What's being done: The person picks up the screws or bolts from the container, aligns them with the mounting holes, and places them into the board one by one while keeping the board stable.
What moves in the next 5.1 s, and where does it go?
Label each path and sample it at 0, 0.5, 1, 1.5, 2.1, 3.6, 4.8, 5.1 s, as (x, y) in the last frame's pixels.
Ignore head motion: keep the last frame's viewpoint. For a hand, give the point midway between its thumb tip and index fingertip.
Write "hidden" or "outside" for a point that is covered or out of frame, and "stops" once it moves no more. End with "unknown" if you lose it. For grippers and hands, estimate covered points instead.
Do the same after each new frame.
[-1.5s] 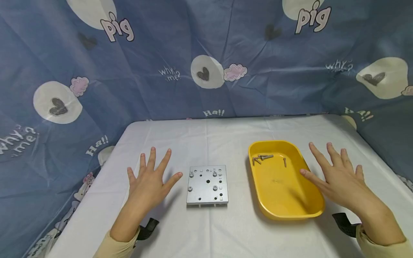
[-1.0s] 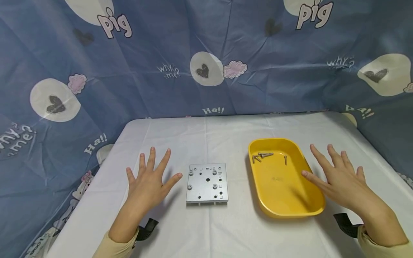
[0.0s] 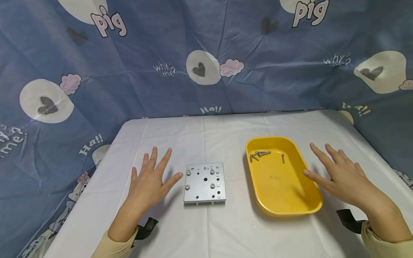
left hand: (172, 161) (176, 162) (181, 166) (184, 173) (184, 181) unknown
right hand: (303, 157) (298, 156) (292, 153) (284, 153) (278, 154) (260, 154) (250, 161) (250, 161)

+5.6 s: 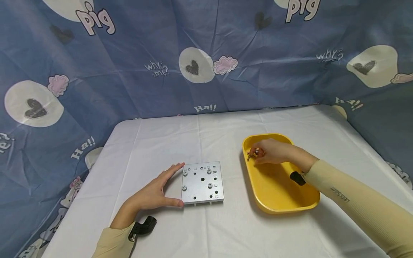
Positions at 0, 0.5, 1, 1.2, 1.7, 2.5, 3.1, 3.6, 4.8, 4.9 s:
small silver screw: (249, 157) (251, 162) (253, 165) (254, 165) (254, 164) (255, 163) (255, 158) (253, 153) (242, 147) (241, 146)
right hand: (248, 160) (248, 162) (251, 166) (252, 167) (252, 167) (253, 167) (253, 159) (251, 151) (238, 146) (236, 145)

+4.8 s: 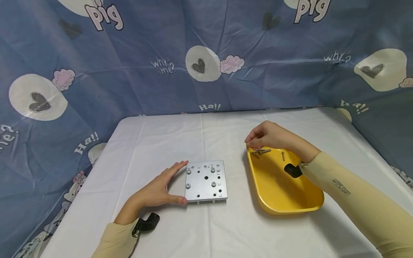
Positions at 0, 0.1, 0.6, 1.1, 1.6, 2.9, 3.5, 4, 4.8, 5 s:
small silver screw: (247, 147) (246, 146) (239, 146) (232, 148) (226, 149) (218, 152) (217, 151) (212, 152) (209, 153) (208, 154)
right hand: (243, 145) (241, 145) (234, 145) (228, 146) (223, 148) (214, 152) (213, 150) (209, 150) (205, 153) (204, 153)

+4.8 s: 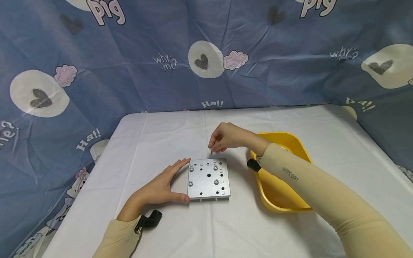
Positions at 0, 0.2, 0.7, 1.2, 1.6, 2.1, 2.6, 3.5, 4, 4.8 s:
small silver screw: (212, 151) (211, 152) (210, 155) (208, 158) (207, 162) stops
right hand: (208, 151) (207, 151) (206, 153) (204, 156) (204, 159) stops

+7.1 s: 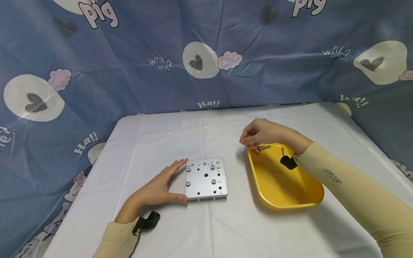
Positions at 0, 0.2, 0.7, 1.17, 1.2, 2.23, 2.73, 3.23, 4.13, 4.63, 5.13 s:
small silver screw: (283, 151) (283, 151) (283, 151) (283, 151) (283, 151) hidden hidden hidden (269, 157) stops
right hand: (238, 144) (242, 144) (252, 144) (261, 148) (262, 148) (271, 153) (273, 154) (273, 154) (270, 155) stops

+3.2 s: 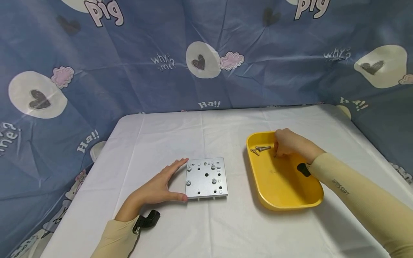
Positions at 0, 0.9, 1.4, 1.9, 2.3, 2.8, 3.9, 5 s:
small silver screw: hidden (269, 157) (270, 157) (269, 158) (267, 157) (264, 155) (262, 155) (261, 148)
right hand: (273, 154) (270, 155) (272, 156) (270, 156) (268, 157) (266, 156) (263, 157) (257, 145)

